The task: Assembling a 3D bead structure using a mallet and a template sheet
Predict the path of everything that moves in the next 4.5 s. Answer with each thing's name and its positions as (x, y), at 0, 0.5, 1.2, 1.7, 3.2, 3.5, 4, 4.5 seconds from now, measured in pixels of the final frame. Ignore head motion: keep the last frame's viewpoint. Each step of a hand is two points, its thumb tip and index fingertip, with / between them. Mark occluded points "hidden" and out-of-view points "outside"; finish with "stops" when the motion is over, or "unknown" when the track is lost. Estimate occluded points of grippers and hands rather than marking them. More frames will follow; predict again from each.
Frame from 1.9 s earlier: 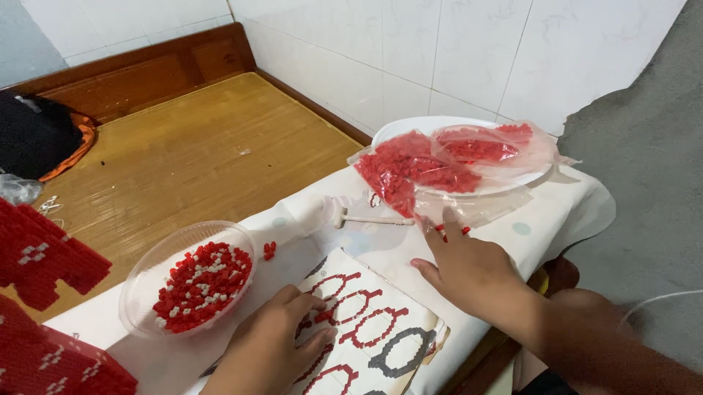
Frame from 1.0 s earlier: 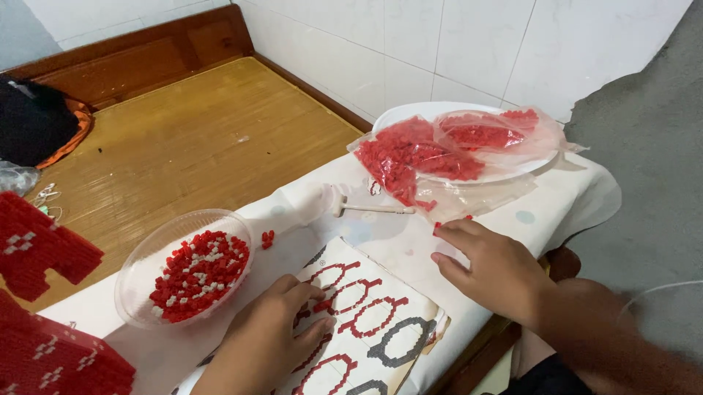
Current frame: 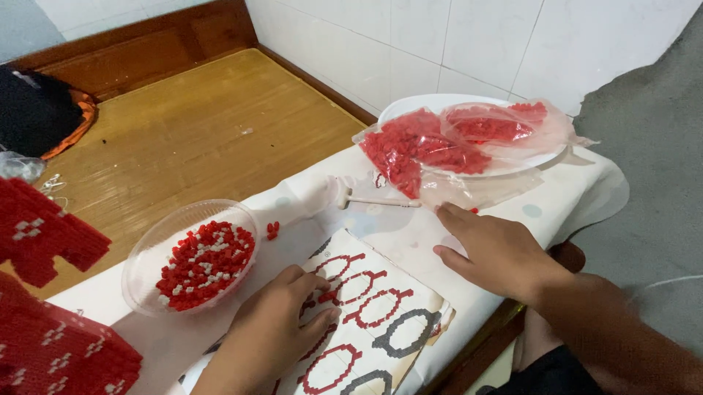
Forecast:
bunch of red bricks: (473, 211) (468, 218) (460, 229) (458, 231) (459, 242) (455, 239) (452, 241) (458, 244)
right hand: (438, 251)/(435, 208) (435, 244)/(436, 219) (464, 240)/(463, 214) (448, 245)/(450, 217) (443, 243)/(454, 239) (440, 240)/(460, 241) (445, 239)/(457, 244) (450, 236)/(457, 245)

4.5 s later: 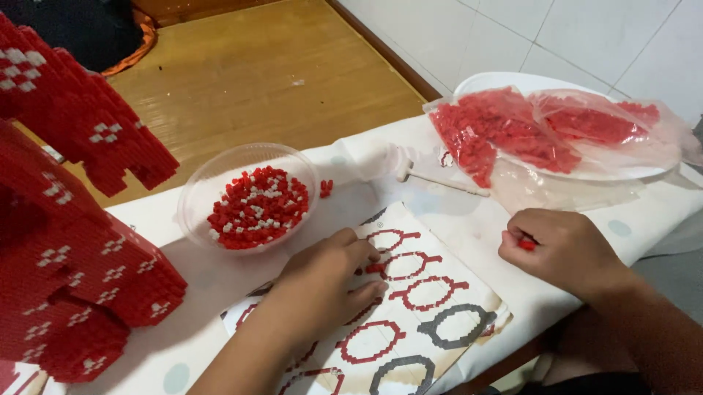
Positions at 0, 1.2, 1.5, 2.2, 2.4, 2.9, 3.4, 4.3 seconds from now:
bunch of red bricks: (526, 244) (395, 182) hidden hidden hidden (401, 182) stops
red brick strip: (375, 268) (367, 274) (355, 278) (356, 281) (356, 281) (353, 278) stops
small red brick: hidden hidden hidden (364, 208) (359, 222) (360, 230) (363, 266) (359, 271)
left hand: (379, 290)/(376, 265) (361, 283)/(350, 283) (351, 292)/(344, 290) (354, 294)/(340, 301) (354, 296)/(343, 301) (355, 296)/(345, 296) (349, 287)/(345, 297) (351, 286)/(342, 295)
right hand: (514, 232)/(521, 243) (376, 186)/(388, 184) (375, 185)/(385, 183) (368, 214)/(362, 203) (366, 226)/(356, 217) (366, 228)/(356, 226) (369, 262)/(367, 266) (365, 271)/(370, 273)

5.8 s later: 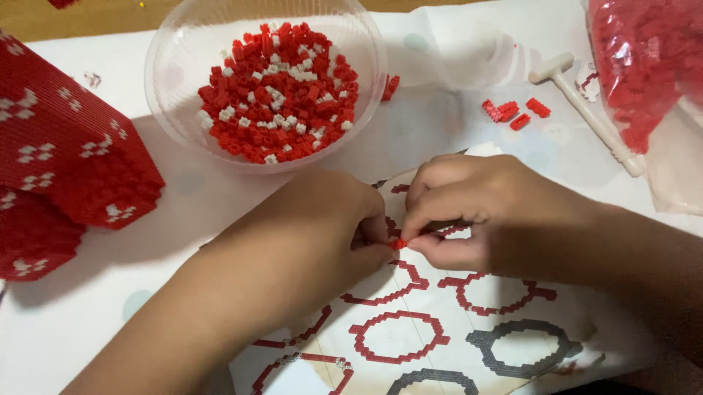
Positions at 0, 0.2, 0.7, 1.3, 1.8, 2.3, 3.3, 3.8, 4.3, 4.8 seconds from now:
small red brick: hidden hidden hidden hidden hidden hidden hidden (437, 168) (447, 176) (437, 185)
small white brick: hidden hidden hidden hidden hidden hidden hidden (447, 175) (456, 187) (448, 187)
left hand: (382, 252)/(370, 268) (383, 261)/(373, 255) (286, 126)/(312, 130) (287, 150)/(320, 158) (291, 144)/(330, 146) (308, 137)/(327, 129) (419, 205)/(457, 157) (436, 186)/(416, 136) (441, 184)/(419, 147) (433, 183)/(374, 177)
right hand: (410, 243)/(405, 243) (416, 234)/(410, 240) (413, 226)/(399, 198) (421, 215)/(407, 195) (478, 84)/(471, 107) (470, 100)/(465, 112) (416, 191)/(398, 185) (440, 189)/(450, 160) (460, 191)/(464, 162) (454, 198)/(448, 180)

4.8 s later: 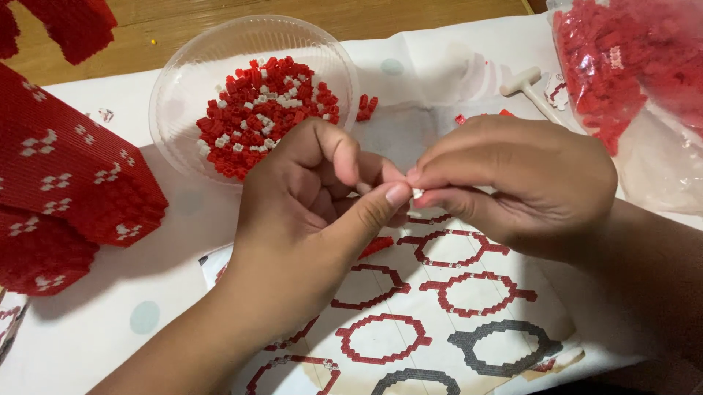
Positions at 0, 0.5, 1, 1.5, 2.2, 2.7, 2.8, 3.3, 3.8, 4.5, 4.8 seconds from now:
red brick strip: (376, 246) (376, 246) (376, 246) (372, 248) (365, 263) stops
small red brick: (407, 190) (403, 198) (399, 204) (407, 212) (390, 258) (384, 259) (384, 259) (385, 260) (382, 259) hidden hidden
left hand: (400, 189)/(348, 186) (386, 215)/(365, 224) (391, 198)/(359, 197) (383, 258)/(376, 251) (364, 289)/(345, 296) (366, 287)/(343, 296) (365, 286)/(341, 296) (359, 284)/(349, 295) (363, 285)/(349, 292) (362, 287)/(348, 287) (366, 290)/(362, 272)
right hand: (421, 201)/(418, 186) (412, 196)/(402, 178) (395, 217)/(400, 194) (412, 217)/(406, 211) (398, 260)/(384, 257) (395, 261)/(380, 259) (393, 259)/(381, 258) (398, 254)/(390, 262) (396, 254)/(384, 258) (415, 215)/(399, 203) (429, 193)/(414, 181)

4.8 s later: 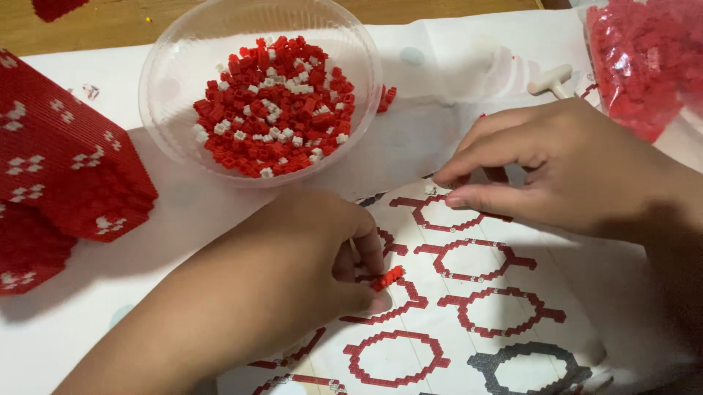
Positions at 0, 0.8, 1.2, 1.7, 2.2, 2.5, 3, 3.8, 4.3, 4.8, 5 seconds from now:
small white brick: (429, 189) (429, 205) (433, 196) (440, 188) (429, 215) (419, 240) (404, 271) stops
left hand: (382, 308)/(376, 286) (386, 283)/(385, 295) (386, 292)/(380, 309) (380, 281)/(380, 301) (377, 290)/(381, 307) (376, 290)/(384, 305) (374, 287)/(387, 306) (374, 289)/(384, 313) (372, 290)/(380, 310) stops
right hand: (453, 201)/(435, 186) (436, 214)/(421, 198) (443, 202)/(427, 187) (446, 188)/(437, 182) (438, 222)/(429, 212) (435, 247)/(416, 236) (417, 269)/(401, 269) (417, 271)/(403, 270) (416, 277)/(425, 284) (418, 270)/(403, 270) (414, 269)/(401, 272)

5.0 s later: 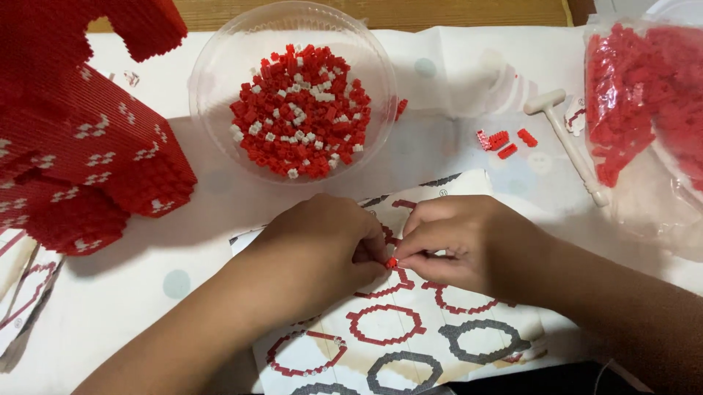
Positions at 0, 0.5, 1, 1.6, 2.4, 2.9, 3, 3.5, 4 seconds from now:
red brick strip: (391, 263) (389, 263) (384, 267) (385, 269) (385, 268) (372, 278) (374, 275) stops
small white brick: (398, 258) (400, 259) (398, 265) (399, 267) (397, 267) (385, 275) stops
small red brick: hidden hidden hidden hidden hidden (396, 242) (394, 250) (387, 264) (383, 264)
left hand: (369, 270)/(373, 287) (379, 271)/(376, 281) (379, 279)/(377, 282) (386, 284)/(373, 287) (372, 278)/(350, 281) (373, 284)/(334, 288) (365, 283)/(342, 289) (362, 280)/(351, 286) (365, 281)/(353, 284)
right hand: (405, 257)/(395, 259) (474, 186)/(466, 185) (489, 113)/(487, 120) (568, 63)/(549, 74) (476, 128)/(483, 126) (420, 251)/(401, 251) (410, 257)/(398, 258) (403, 269)/(390, 268) (400, 269)/(383, 265)

